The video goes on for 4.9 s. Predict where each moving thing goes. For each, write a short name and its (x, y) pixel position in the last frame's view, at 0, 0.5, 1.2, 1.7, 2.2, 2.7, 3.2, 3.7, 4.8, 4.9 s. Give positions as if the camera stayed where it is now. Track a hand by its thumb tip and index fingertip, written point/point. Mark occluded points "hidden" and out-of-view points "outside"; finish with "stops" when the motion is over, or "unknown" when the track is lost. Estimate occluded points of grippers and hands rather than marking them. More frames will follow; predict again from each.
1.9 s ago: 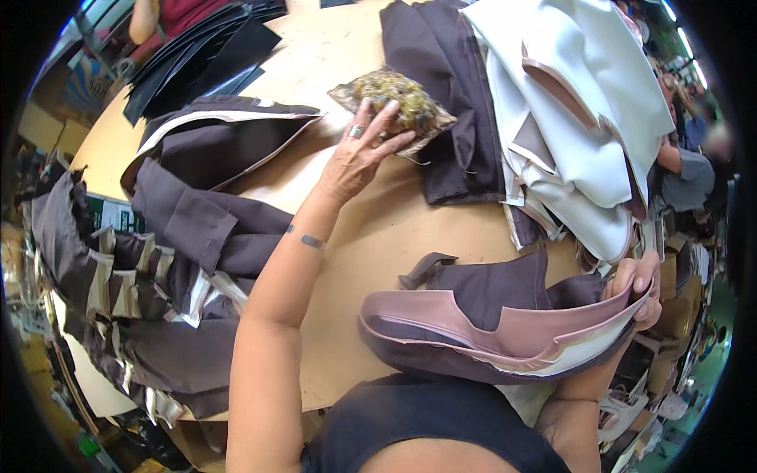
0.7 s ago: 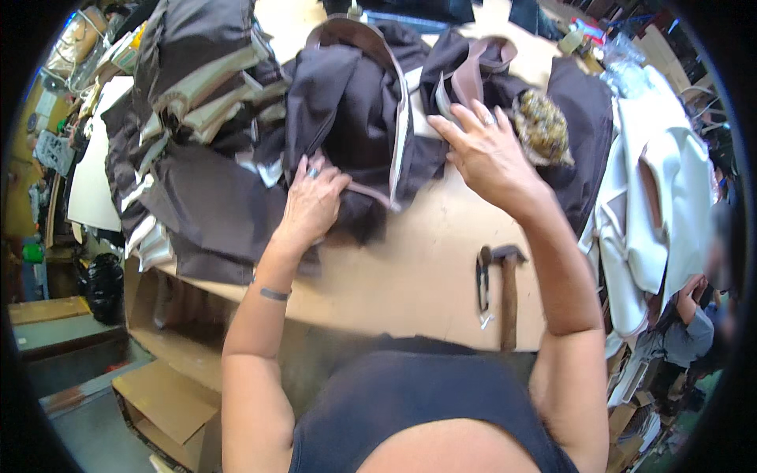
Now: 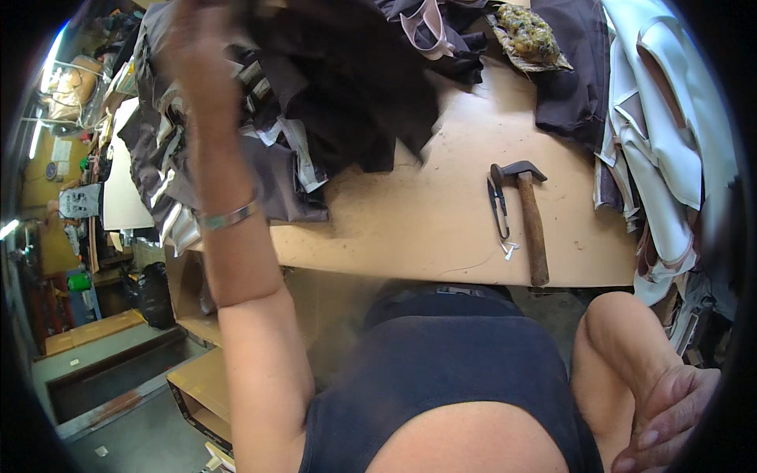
dark bag lining with pink leather trim and pocket: (343, 83) (379, 147) (386, 152) (379, 157) (405, 157) (445, 155) (429, 156) (442, 164) (441, 172) (444, 173)
black thread snips: (498, 207) hidden hidden hidden hidden hidden (540, 228) (518, 243) hidden hidden
left hand: (244, 8)/outside (394, 218)/(406, 193) (395, 220)/(410, 216) (405, 214)/(411, 221) (463, 198)/(459, 202) (488, 219)/(489, 205) (484, 218)/(484, 209) (500, 214)/(499, 209) (498, 228)/(497, 228) (502, 227)/(500, 229)
right hand: (571, 317)/(580, 283) (440, 221)/(416, 172) (440, 207)/(422, 203) (440, 210)/(423, 204) (489, 209)/(486, 197) (495, 237)/(501, 203) (529, 250)/(528, 226) (529, 224)/(504, 235) (514, 223)/(493, 230) (512, 223)/(493, 232)

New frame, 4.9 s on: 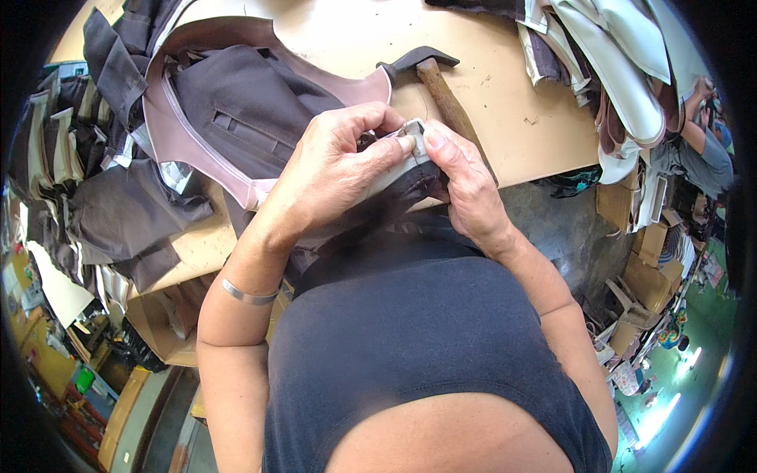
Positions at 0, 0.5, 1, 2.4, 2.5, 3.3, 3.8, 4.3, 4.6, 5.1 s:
dark bag lining with pink leather trim and pocket: (260, 116) (261, 114) (258, 114) (251, 144) (252, 139) (250, 133) (265, 130) (264, 132) (261, 131) (258, 132)
black thread snips: hidden (446, 153) (404, 113) stops
left hand: (411, 143)/(410, 146) (415, 149)/(408, 143) (391, 140)/(377, 115) (339, 191)/(333, 180) (340, 186)/(334, 177) (367, 170)/(356, 160) (385, 144)/(380, 140) (389, 146)/(378, 141) (381, 145)/(375, 142) (373, 148)/(368, 139)
right hand: (425, 133)/(403, 151) (442, 118)/(434, 147) (430, 138)/(437, 101) (359, 176)/(351, 117) (360, 171)/(352, 117) (407, 135)/(409, 101) (421, 142)/(427, 130) (421, 144)/(426, 138) (412, 139)/(413, 134) (404, 142)/(409, 135)

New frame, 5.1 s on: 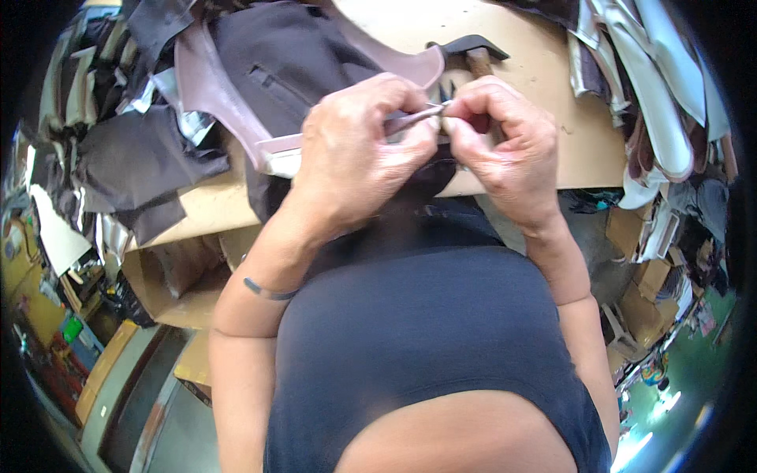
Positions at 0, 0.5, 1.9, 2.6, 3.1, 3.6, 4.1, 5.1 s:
dark bag lining with pink leather trim and pocket: (298, 85) (297, 85) (300, 86) (307, 92) (300, 95) (303, 111) (307, 102) (311, 99)
left hand: (419, 123)/(415, 113) (419, 125)/(421, 122) (404, 132)/(407, 128) (415, 131)/(410, 140) (412, 143)/(408, 147) (423, 153)/(415, 161) (412, 153)/(409, 155) (408, 162)/(409, 157)
right hand: (453, 123)/(460, 116) (444, 123)/(443, 116) (429, 143)/(424, 124) (439, 147)/(430, 131) (452, 179)/(435, 150) (460, 183)/(436, 159) (430, 153)/(423, 145) (472, 136)/(471, 138)

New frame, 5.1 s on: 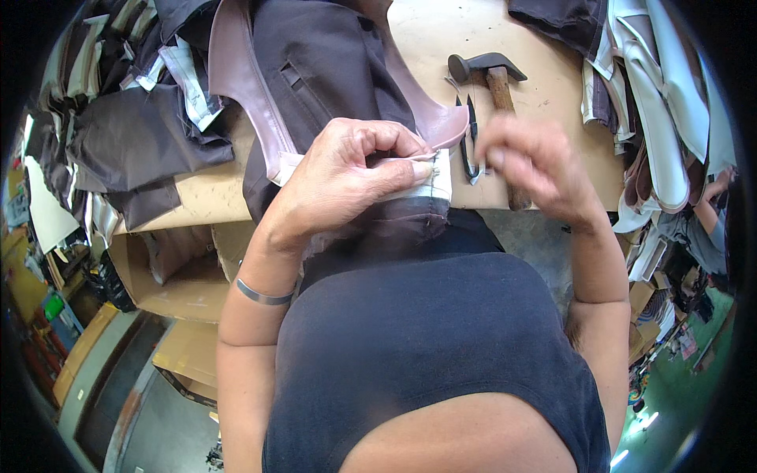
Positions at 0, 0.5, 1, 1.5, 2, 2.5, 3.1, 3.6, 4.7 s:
dark bag lining with pink leather trim and pocket: (334, 97) (335, 95) (323, 108) (328, 102) (326, 102) (343, 108) (351, 106) stops
left hand: (426, 173)/(425, 167) (430, 174)/(427, 169) (436, 176)/(431, 173) (447, 189)/(442, 174) (443, 177)/(444, 151) (322, 143)/(324, 134) (326, 140)/(333, 135) (325, 134)/(331, 132) (331, 142)/(327, 142)
right hand: (490, 155)/(487, 156) (468, 184)/(462, 163) (467, 180)/(460, 161) (493, 214)/(492, 204) (469, 188)/(472, 153) (502, 153)/(504, 129) (511, 143)/(512, 119) (510, 145)/(511, 121) (508, 152)/(508, 131)

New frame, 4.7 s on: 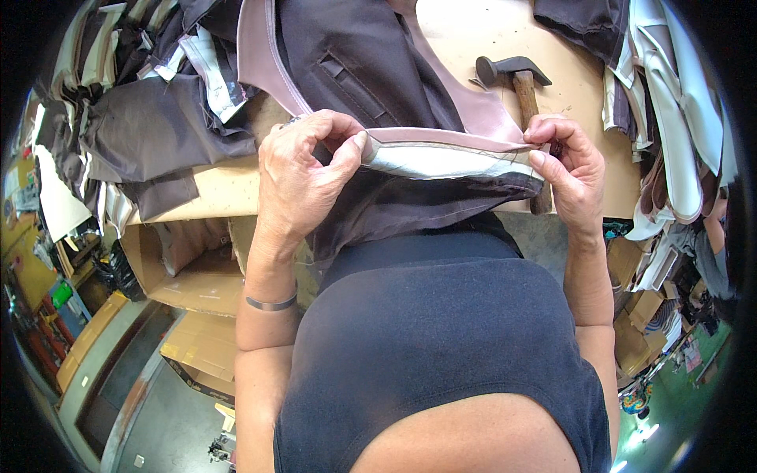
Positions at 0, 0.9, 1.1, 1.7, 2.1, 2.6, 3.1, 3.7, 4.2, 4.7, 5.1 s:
dark bag lining with pink leather trim and pocket: (381, 104) (381, 104) (381, 102) (365, 98) (370, 91) (377, 92) (383, 84) (376, 90) (375, 96) (387, 88) (360, 91)
left hand: (360, 139)/(355, 139) (357, 146)/(354, 137) (369, 150)/(363, 137) (274, 141)/(265, 109) (414, 185)/(395, 114) (387, 186)/(398, 155) (429, 182)/(434, 157) (440, 185)/(446, 163) (445, 183)/(447, 165) (451, 184)/(451, 168) (473, 163)/(483, 125)
right hand: (534, 156)/(534, 136) (531, 156)/(532, 136) (529, 161)/(529, 130) (471, 161)/(467, 141) (452, 159)/(440, 146) (451, 156)/(449, 141) (455, 186)/(465, 168) (472, 188)/(478, 176) (473, 180)/(473, 170) (475, 188)/(475, 177) (517, 157)/(508, 156)

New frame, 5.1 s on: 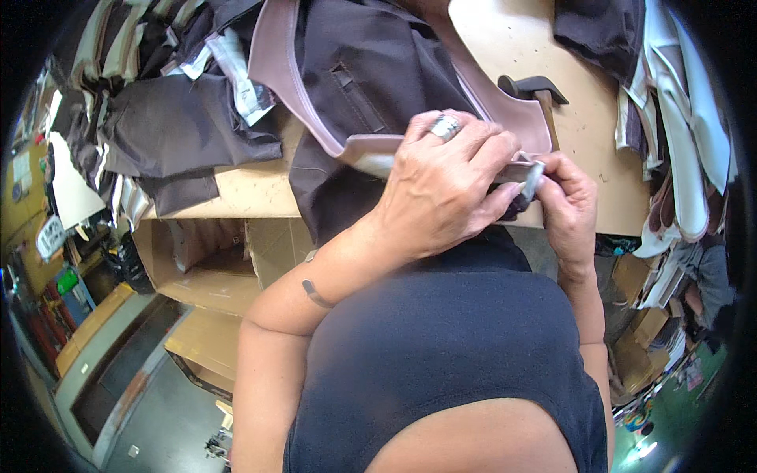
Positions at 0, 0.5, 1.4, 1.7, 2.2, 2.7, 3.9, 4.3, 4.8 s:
dark bag lining with pink leather trim and pocket: (388, 104) (399, 105) (402, 106) (401, 106) (413, 97) (428, 101) (420, 102) (431, 93) (438, 92)
left hand: (493, 180)/(504, 144) (376, 136)/(372, 113) (381, 134)/(389, 112) (378, 136)/(389, 112) (489, 207)/(492, 163) (474, 196)/(479, 179) (477, 192)/(477, 183) (462, 165)/(461, 156) (480, 192)/(473, 149)
right hand: (533, 174)/(525, 173) (570, 159)/(561, 156) (572, 160)/(562, 154) (569, 160)/(560, 153) (517, 195)/(518, 184) (508, 200)/(511, 193) (495, 215)/(503, 202) (508, 205)/(519, 201) (548, 225)/(555, 212)

